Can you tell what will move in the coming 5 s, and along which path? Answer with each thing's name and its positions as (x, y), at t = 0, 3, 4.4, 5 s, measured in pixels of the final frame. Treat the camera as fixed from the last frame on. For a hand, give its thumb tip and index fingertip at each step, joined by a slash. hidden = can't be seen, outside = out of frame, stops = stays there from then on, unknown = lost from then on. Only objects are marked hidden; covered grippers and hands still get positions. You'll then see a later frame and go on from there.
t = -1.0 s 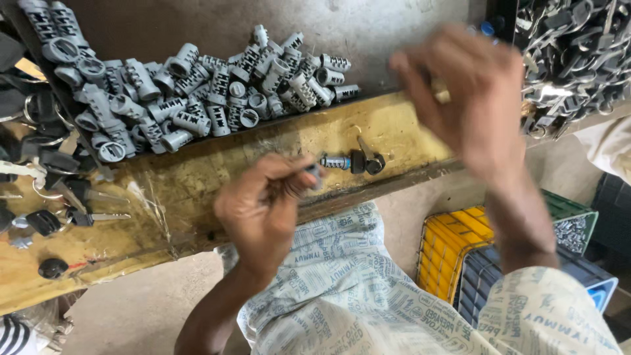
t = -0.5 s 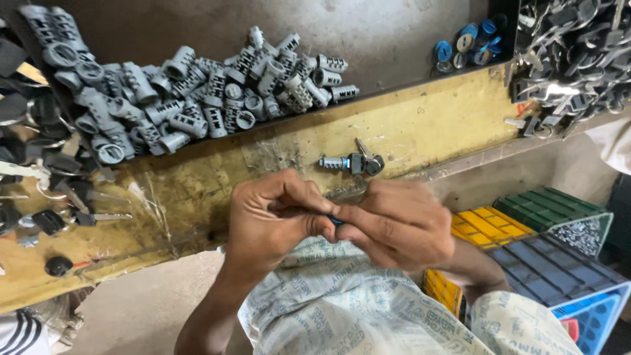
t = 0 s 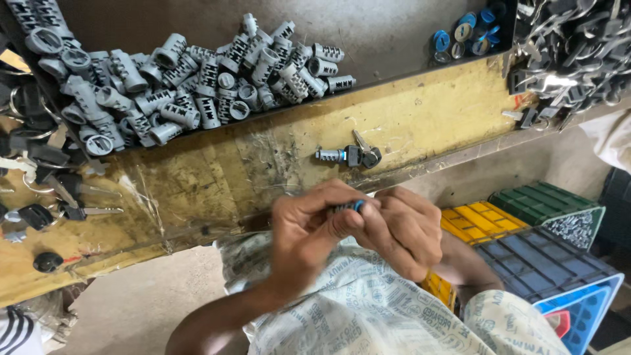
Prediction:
left hand: (346, 207)/(359, 200) (258, 156)/(266, 149) (247, 159)/(255, 154) (301, 179)/(302, 175)

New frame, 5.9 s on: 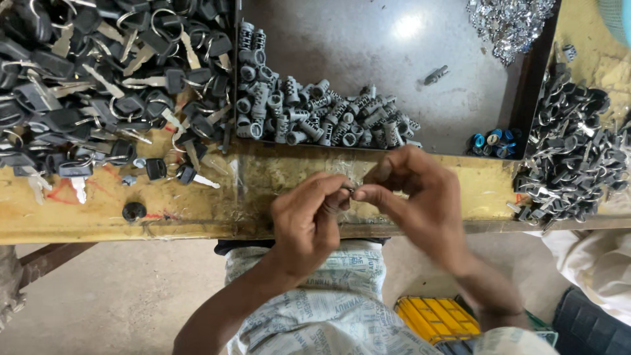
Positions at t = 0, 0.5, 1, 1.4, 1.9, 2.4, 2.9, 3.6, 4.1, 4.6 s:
grey slotted lock cylinder: hidden hidden hidden hidden hidden hidden hidden (429, 93) (439, 82) (412, 204)
tiny metal lock shutter: (351, 190) (341, 185) (331, 181) (324, 177) (381, 205) (379, 206) (359, 197) hidden hidden (385, 207)
left hand: (340, 188)/(350, 189) (319, 177)/(321, 180) (323, 178)/(326, 178) (320, 179)/(327, 185) (372, 201)/(383, 200) (371, 201)/(375, 199) (353, 203)/(359, 202) (338, 194)/(341, 199) (340, 189)/(343, 196) (377, 204)/(384, 218)

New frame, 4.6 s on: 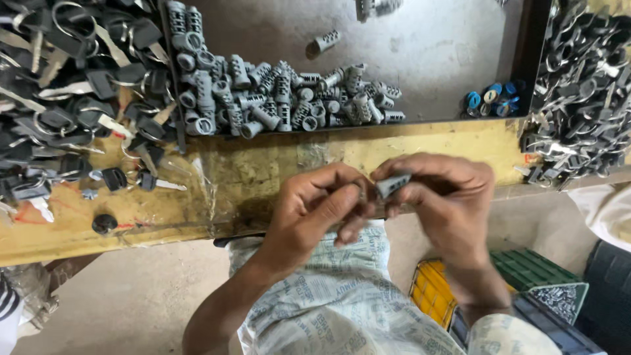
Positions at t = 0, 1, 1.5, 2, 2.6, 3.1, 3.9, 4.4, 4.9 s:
grey slotted lock cylinder: (392, 184) (370, 194) (365, 186) (341, 175) (338, 172) (370, 206) (375, 212) (358, 179) (356, 181)
round blue lock cap: hidden hidden hidden hidden hidden (378, 207) (382, 215) (365, 181) (363, 182)
pair of black-headed keys on a ring: hidden hidden hidden hidden hidden hidden hidden (452, 161) (441, 182)
left hand: (350, 191)/(361, 204) (363, 191)/(358, 195) (368, 189)/(364, 179) (339, 169)/(337, 164) (336, 166)/(335, 161) (372, 214)/(365, 205) (388, 211)/(389, 199) (375, 179)/(366, 169) (373, 184)/(366, 171)
right hand: (399, 173)/(400, 158) (390, 198)/(379, 178) (373, 200)/(378, 181) (470, 101)/(485, 91) (452, 73)/(458, 71) (383, 219)/(388, 203) (479, 178)/(489, 166) (432, 175)/(455, 155) (473, 177)/(459, 172)

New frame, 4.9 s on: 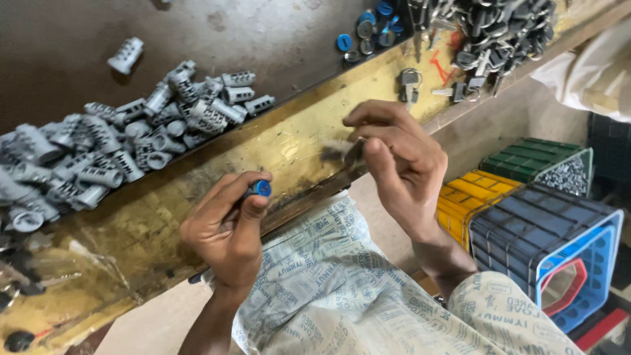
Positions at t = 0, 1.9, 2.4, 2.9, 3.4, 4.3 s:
grey slotted lock cylinder: (252, 190) (241, 180) stops
round blue lock cap: (262, 187) (251, 175) stops
pair of black-headed keys on a ring: (345, 152) (275, 163) stops
left hand: (268, 188)/(262, 173) (226, 191)/(218, 187) (262, 229)/(280, 236) (227, 204)/(233, 193) (219, 198)/(221, 184) (219, 199)/(223, 193)
right hand: (365, 140)/(353, 137) outside (274, 231)/(266, 219) unknown

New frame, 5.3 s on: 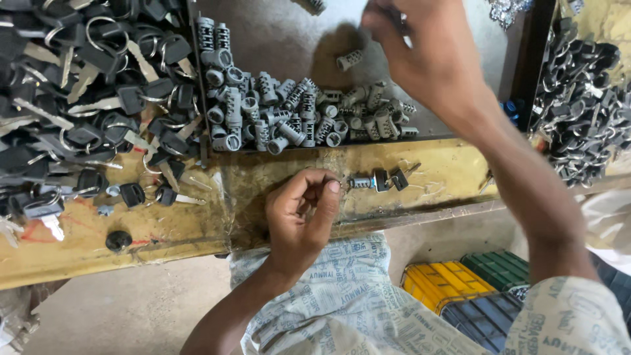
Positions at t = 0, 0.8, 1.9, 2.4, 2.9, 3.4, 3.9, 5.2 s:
tiny metal lock shutter: hidden (388, 196) hidden hidden hidden (374, 195) (360, 181) hidden
left hand: (334, 188)/(338, 188) (383, 197)/(381, 195) (333, 182)/(333, 184) (337, 186)/(338, 188) (330, 183)/(333, 185) (360, 195)/(368, 189) (350, 186)/(357, 178) (347, 183)/(353, 184)
right hand: (371, 18)/(374, 21) (402, 191)/(388, 198) (310, 14)/(309, 9) unknown

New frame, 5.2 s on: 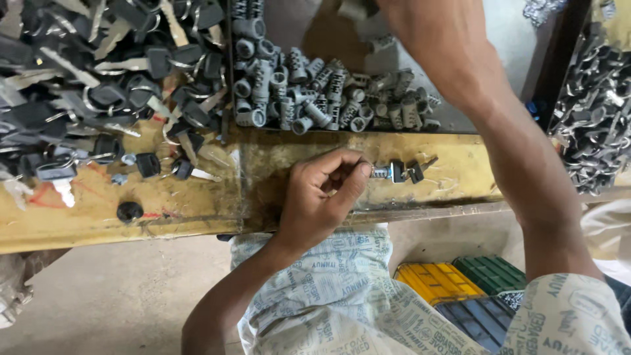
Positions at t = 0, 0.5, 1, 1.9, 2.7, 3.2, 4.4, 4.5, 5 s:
grey slotted lock cylinder: hidden hidden (400, 22) (409, 190) (403, 191) (365, 174) (385, 258) (384, 246) (381, 183)
round blue lock cap: hidden hidden hidden (509, 114) (509, 114) (484, 83) hidden hidden (392, 183)
tiny metal lock shutter: hidden (367, 163) (379, 170) (403, 185) hidden hidden hidden hidden hidden
left hand: (366, 171)/(371, 173) (366, 168)/(368, 172) (355, 166)/(359, 173) (401, 189)/(396, 197) (401, 186)/(400, 182) (363, 168)/(360, 165) (399, 255)/(399, 243) (417, 249)/(420, 245) (393, 188)/(392, 178)

